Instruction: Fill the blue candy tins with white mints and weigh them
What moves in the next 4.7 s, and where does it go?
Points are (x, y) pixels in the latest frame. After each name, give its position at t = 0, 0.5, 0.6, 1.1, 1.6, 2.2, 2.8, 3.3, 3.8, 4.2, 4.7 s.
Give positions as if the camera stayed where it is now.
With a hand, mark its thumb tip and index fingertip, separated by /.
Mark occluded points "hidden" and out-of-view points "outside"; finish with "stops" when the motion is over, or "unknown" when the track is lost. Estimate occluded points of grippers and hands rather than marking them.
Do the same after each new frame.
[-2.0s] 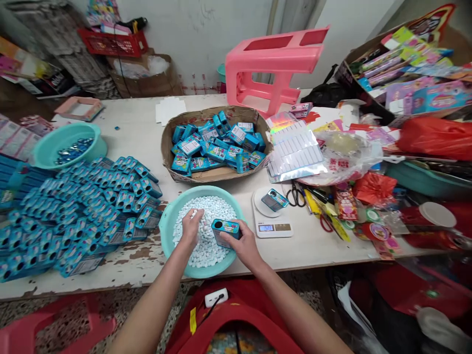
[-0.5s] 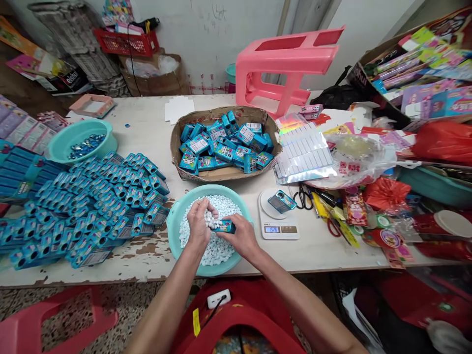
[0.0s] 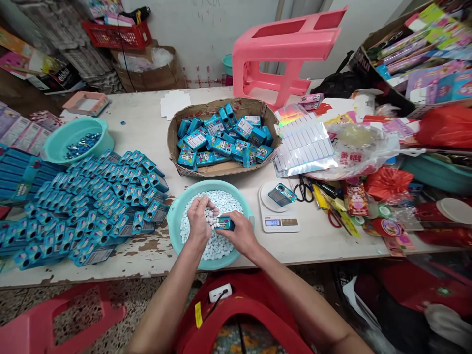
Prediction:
blue candy tin: (223, 223) (222, 224) (221, 226) (227, 229) (240, 218) (225, 229) (227, 229) (227, 227) (223, 223) (234, 227) (293, 246)
left hand: (206, 196)/(208, 204) (210, 201)/(213, 206) (209, 203)/(212, 207) (210, 199)/(212, 202) (229, 223)/(227, 221) (205, 203)/(204, 207) (211, 201)/(212, 214) (209, 200)/(211, 211) (207, 195)/(205, 207) (203, 195)/(203, 205) (267, 170)/(263, 184)
right hand: (216, 232)/(219, 218) (218, 232)/(221, 219) (217, 232)/(221, 219) (224, 237)/(229, 222) (236, 226)/(242, 213) (221, 233)/(223, 222) (220, 235)/(224, 223) (222, 233)/(224, 221) (220, 229)/(224, 218) (231, 235)/(237, 221) (292, 250)/(297, 241)

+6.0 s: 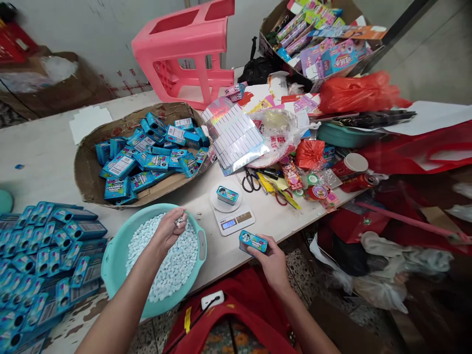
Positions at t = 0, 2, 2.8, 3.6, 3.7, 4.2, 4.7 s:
blue candy tin: (227, 196) hidden (76, 306) stops
blue candy tin: (254, 242) (228, 196) (171, 240) (198, 220) (216, 206) (225, 198) (225, 198)
blue candy tin: (189, 166) (189, 166) (189, 166) (189, 166) (189, 166) (187, 169) (175, 217)
right hand: (250, 248)/(256, 237) (246, 207)/(248, 202) (163, 248)/(162, 233) (192, 225)/(195, 214) (210, 211)/(215, 202) (230, 207)/(239, 192) (201, 234)/(207, 216)

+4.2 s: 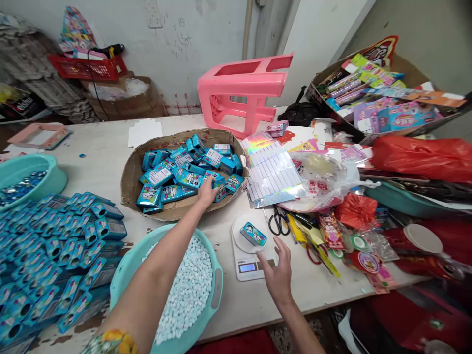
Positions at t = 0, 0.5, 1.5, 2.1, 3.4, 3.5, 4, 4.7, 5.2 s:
blue candy tin: (253, 235) (253, 235) (253, 235) (231, 258) (170, 296) (144, 323) (36, 353) outside outside
blue candy tin: (218, 192) (200, 246) (249, 304) (243, 305) (243, 305) (243, 305) (243, 305) (255, 319) (193, 310)
left hand: (220, 189)/(217, 181) (189, 252)/(188, 246) (236, 244)/(235, 225) (209, 260)/(216, 245) (146, 314)/(152, 280) (128, 347)/(140, 310) outside (203, 300)/(207, 292) (171, 269)/(172, 275)
right hand: (261, 251)/(275, 237) (228, 278)/(238, 258) (248, 313)/(254, 301) (231, 275)/(234, 257) (164, 315)/(174, 290) (144, 335)/(153, 306) (234, 313)/(247, 283) (253, 327)/(264, 309) (187, 321)/(195, 298)

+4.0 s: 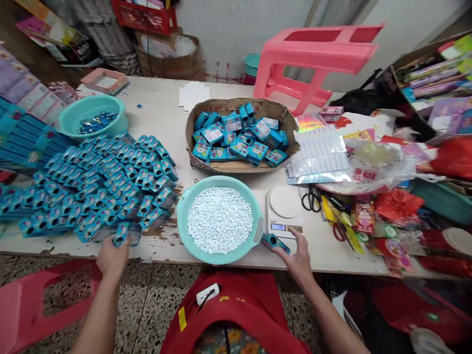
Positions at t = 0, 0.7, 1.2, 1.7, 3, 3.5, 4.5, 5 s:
blue candy tin: (275, 244) (293, 252) (256, 228) (233, 223) (235, 223) (252, 221) (239, 224) (239, 223)
left hand: (130, 236)/(115, 238) (247, 233)/(249, 230) (229, 203)/(228, 208) (222, 197)/(222, 201) (224, 204)/(233, 206) (229, 220)/(224, 214) (226, 194)/(224, 197) (228, 191)/(226, 197)
right hand: (277, 244)/(289, 229) (294, 255)/(300, 249) (252, 232)/(257, 221) (229, 227)/(232, 216) (231, 229)/(235, 218) (248, 226)/(252, 215) (234, 227)/(237, 216) (235, 225)/(238, 215)

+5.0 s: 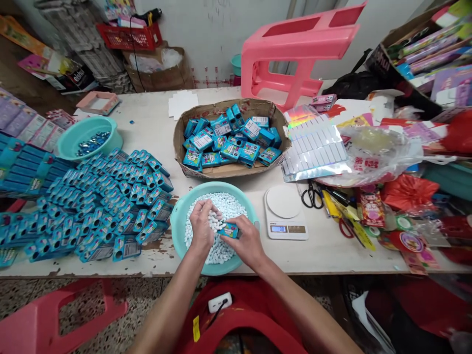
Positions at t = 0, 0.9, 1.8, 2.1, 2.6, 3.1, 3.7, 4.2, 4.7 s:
blue candy tin: (228, 230) (226, 228) (244, 228) (245, 228) (230, 231) (229, 226) (232, 224) (236, 222) (240, 214)
left hand: (211, 200)/(211, 206) (215, 202)/(218, 208) (222, 206)/(223, 205) (232, 224)/(230, 227) (210, 204)/(211, 210) (216, 199)/(216, 208) (220, 206)/(221, 205) (217, 216)/(217, 218) (207, 187)/(207, 190)
right hand: (223, 233)/(225, 222) (224, 233)/(226, 220) (241, 235)/(246, 220) (243, 233)/(248, 221) (226, 236)/(229, 222) (228, 234)/(230, 221) (231, 227)/(234, 215) (233, 228)/(237, 215) (240, 219)/(244, 205)

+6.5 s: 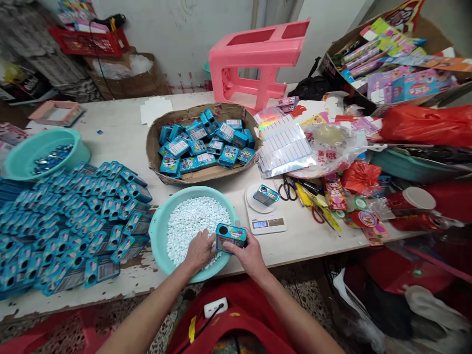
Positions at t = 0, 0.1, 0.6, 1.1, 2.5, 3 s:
blue candy tin: (231, 237) (231, 235) (210, 234) (210, 231) (223, 225) (227, 229)
right hand: (226, 243)/(231, 234) (225, 241)/(230, 231) (200, 242)/(204, 231) (197, 241)/(199, 230) (211, 241)/(217, 226) (216, 241)/(222, 228)

